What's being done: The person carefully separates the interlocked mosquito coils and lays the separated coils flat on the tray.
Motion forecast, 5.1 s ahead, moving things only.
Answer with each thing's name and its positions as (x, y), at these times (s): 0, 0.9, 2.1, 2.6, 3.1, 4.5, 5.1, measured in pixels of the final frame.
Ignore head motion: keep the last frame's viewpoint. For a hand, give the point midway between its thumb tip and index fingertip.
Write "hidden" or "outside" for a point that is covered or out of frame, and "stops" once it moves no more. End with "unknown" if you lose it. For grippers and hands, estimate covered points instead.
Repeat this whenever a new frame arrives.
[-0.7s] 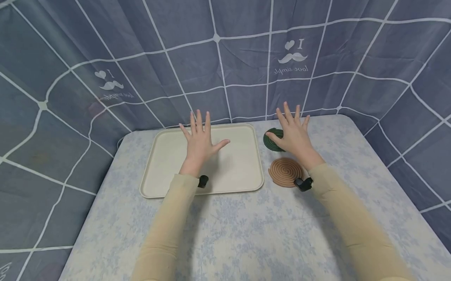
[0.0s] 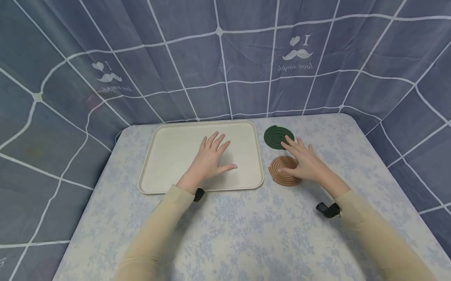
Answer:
brown mosquito coil: (284, 170) (281, 169) (289, 169) (262, 162) (245, 159) (240, 167) (239, 167)
brown mosquito coil: (285, 170) (283, 169) (290, 169) (264, 162) (247, 159) (243, 167) (242, 167)
left hand: (231, 153) (272, 168) (278, 166) (257, 153) (240, 152) (236, 168) (237, 169)
right hand: (278, 155) (282, 167) (288, 160) (266, 155) (251, 156) (253, 162) (253, 167)

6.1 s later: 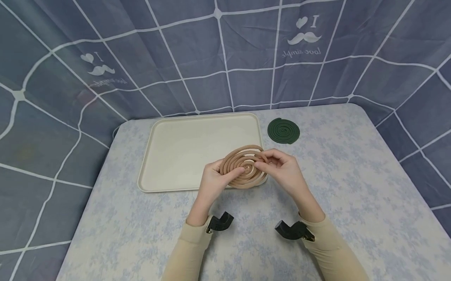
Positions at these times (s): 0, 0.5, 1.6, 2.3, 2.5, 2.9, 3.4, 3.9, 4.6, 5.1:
brown mosquito coil: (243, 166) (244, 170) (237, 167) (240, 174) (240, 175) (240, 168) (243, 175) (246, 171) (231, 155) (215, 154)
brown mosquito coil: (247, 166) (248, 168) (241, 171) (243, 176) (242, 175) (244, 167) (246, 175) (250, 169) (253, 150) (249, 147)
left hand: (241, 167) (241, 162) (230, 161) (234, 162) (233, 161) (228, 154) (234, 162) (232, 162) (213, 150) (197, 147)
right hand: (254, 162) (251, 168) (251, 167) (250, 174) (250, 171) (254, 165) (252, 169) (256, 161) (259, 148) (256, 144)

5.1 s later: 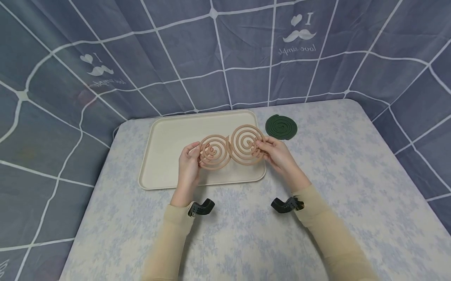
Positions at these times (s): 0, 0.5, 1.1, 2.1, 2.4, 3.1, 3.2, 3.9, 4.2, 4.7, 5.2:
brown mosquito coil: (214, 151) (206, 156) (201, 165) (201, 164) (202, 164) (201, 163) (201, 164) (200, 164) stops
brown mosquito coil: (247, 144) (245, 149) (244, 155) (243, 161) (243, 161) (241, 162) (240, 162) (241, 162) (243, 151) stops
left hand: (196, 145) (191, 147) (192, 152) (197, 160) (199, 164) (197, 163) (197, 164) (197, 165) (201, 155) (248, 129) (266, 126)
right hand: (253, 141) (252, 142) (249, 149) (247, 151) (247, 151) (244, 155) (243, 159) (242, 162) (249, 147) (284, 122) (290, 125)

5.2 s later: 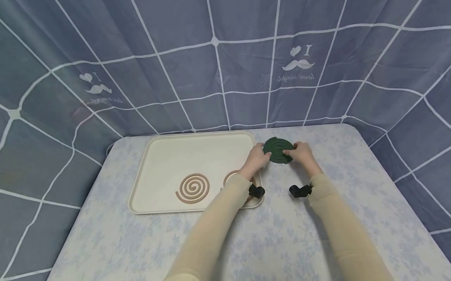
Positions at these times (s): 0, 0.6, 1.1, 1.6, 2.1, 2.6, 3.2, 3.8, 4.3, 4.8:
green double mosquito coil: (278, 150) (280, 151) (264, 154) (238, 170) (235, 181) (235, 178) (232, 177) (231, 181) (231, 178) (234, 180)
left hand: (264, 148) (267, 145) (248, 146) (230, 165) (232, 173) (232, 173) (230, 172) (230, 176) (229, 173) (232, 176)
right hand: (288, 147) (290, 146) (273, 147) (247, 167) (245, 170) (246, 169) (245, 173) stops

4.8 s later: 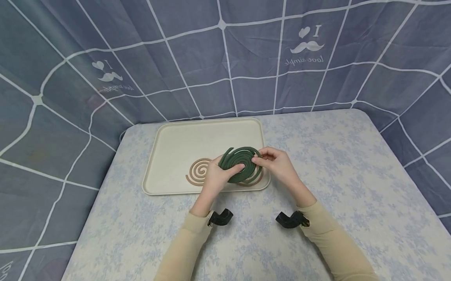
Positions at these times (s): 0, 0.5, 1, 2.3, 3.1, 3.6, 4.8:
right hand: (252, 159) (251, 163) (250, 164) (249, 163) (247, 162) (246, 162) (241, 168)

